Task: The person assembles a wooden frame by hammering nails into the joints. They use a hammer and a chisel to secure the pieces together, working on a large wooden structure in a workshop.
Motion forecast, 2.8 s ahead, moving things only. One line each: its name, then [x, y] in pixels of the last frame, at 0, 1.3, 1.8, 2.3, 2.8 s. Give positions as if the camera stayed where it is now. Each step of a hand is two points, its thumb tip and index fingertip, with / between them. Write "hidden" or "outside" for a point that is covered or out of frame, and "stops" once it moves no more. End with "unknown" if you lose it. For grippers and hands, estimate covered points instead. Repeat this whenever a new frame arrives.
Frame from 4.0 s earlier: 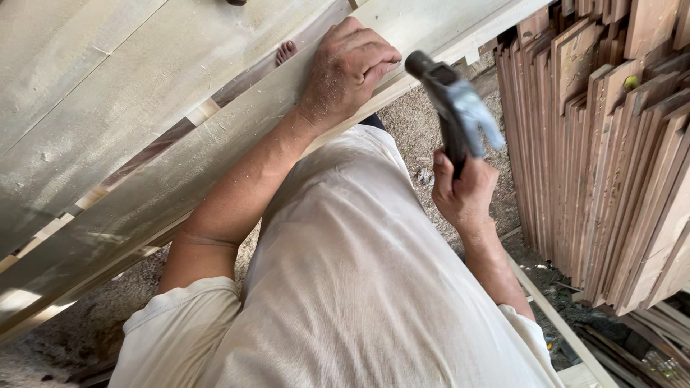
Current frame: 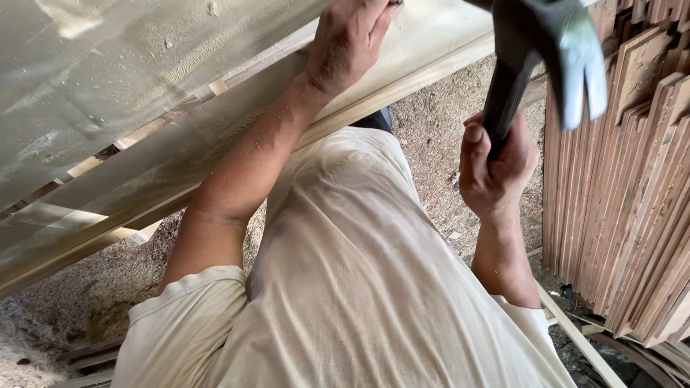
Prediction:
black claw hammer: [520, 59] [513, 89] [445, 46] [508, 77] [486, 131]
left hand: [397, 8]/outside [357, 56]/[343, 11] unknown
right hand: [479, 127]/[476, 127] [458, 111]/[456, 119] [439, 94]/[454, 105] [476, 135]/[476, 149] [459, 164]/[458, 165]

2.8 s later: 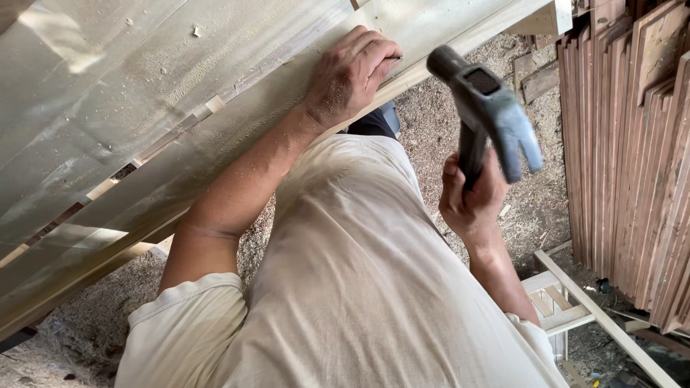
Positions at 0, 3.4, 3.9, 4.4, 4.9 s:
black claw hammer: [477, 119] [389, 158] [364, 170] [281, 153] [269, 126]
small metal nail: hidden hidden [179, 150] [209, 125] [227, 108]
left hand: [394, 65]/[391, 55] [2, 114]/outside [175, 148]/[175, 151] [218, 122]/[215, 119] [233, 105]/[234, 95]
right hand: [452, 154]/[452, 155] [367, 197]/[367, 200] [353, 165]/[354, 171] [279, 197]/[288, 190] [287, 171]/[304, 177]

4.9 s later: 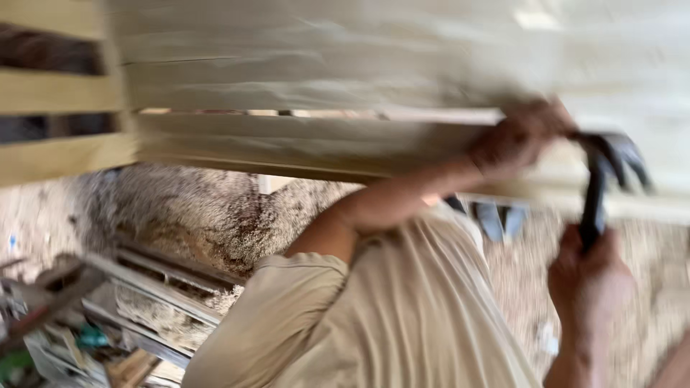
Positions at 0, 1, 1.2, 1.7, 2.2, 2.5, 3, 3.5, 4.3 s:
black claw hammer: [598, 178] outside [641, 164] [665, 211] [574, 178] [587, 178] [640, 194] [624, 258] outside
left hand: [568, 135]/[582, 128] [504, 151]/[509, 113] [507, 149]/[512, 112] [505, 137]/[509, 112] outside outside [529, 124]/[526, 124] [564, 180]/[571, 176] [525, 165]/[538, 123]
right hand: [577, 230]/[585, 247] [630, 259]/[638, 256] [601, 226]/[602, 227] [590, 220]/[593, 224] [554, 222]/[564, 231] [563, 225]/[563, 232] [596, 240]/[592, 246] [577, 281]/[577, 283] [632, 309]/[616, 302]

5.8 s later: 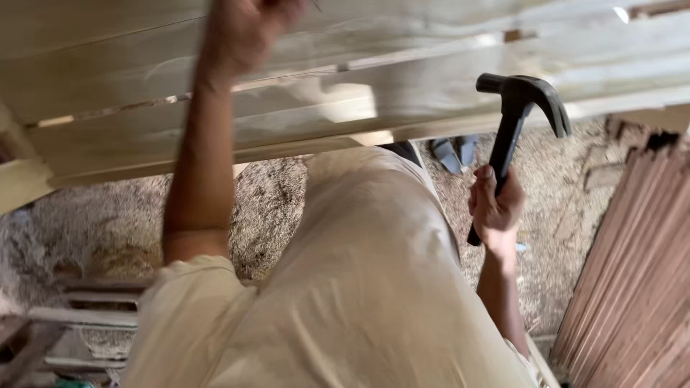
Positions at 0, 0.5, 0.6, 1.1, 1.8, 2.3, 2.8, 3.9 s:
black claw hammer: [511, 127] [419, 107] [427, 119] [405, 115] [420, 83] [404, 152] [376, 122] [422, 132]
small metal nail: [316, 6] [334, 80] [334, 82] [342, 85] [339, 87] [336, 88] hidden hidden
left hand: [300, 6]/[303, 4] [346, 78]/[346, 75] [352, 81]/[349, 75] [361, 87]/[355, 81] [316, 87]/[309, 61] [289, 0]/outside outside [356, 125]/[354, 122]
right hand: [488, 169]/[479, 179] [423, 164]/[430, 167] [421, 166]/[425, 163] [411, 157]/[420, 154] [421, 156]/[423, 144] [401, 173]/[406, 158] [394, 162]/[410, 159] [440, 184]/[441, 185]

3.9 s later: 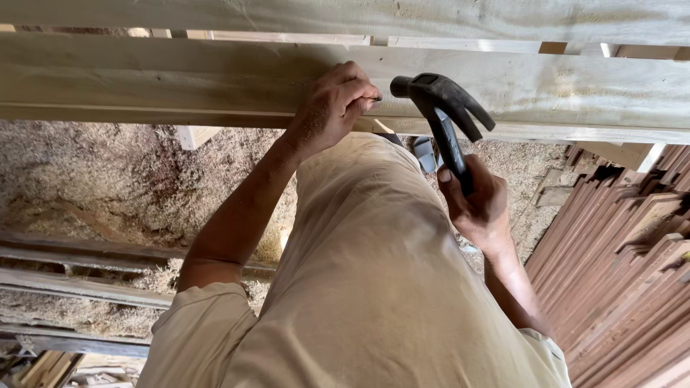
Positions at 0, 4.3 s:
black claw hammer: [440, 121] [387, 133]
right hand: [449, 173]/[447, 175] [365, 173]/[362, 173]

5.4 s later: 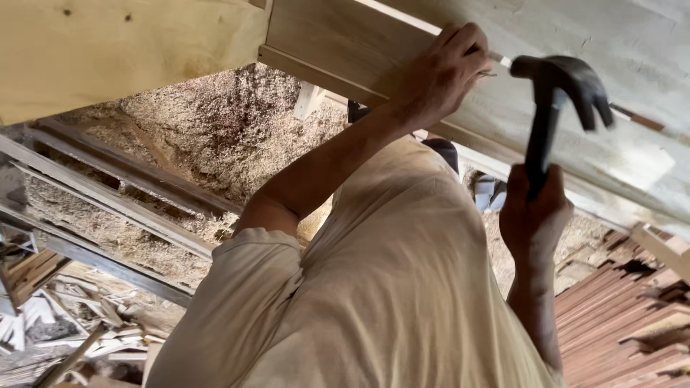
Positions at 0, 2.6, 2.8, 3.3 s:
black claw hammer: [547, 113] [560, 160] [570, 169] [526, 183]
small metal nail: hidden hidden [476, 96] [466, 115]
right hand: [518, 165]/[524, 176] [536, 210]/[533, 201] [542, 219]/[530, 227] [508, 224]/[519, 217]

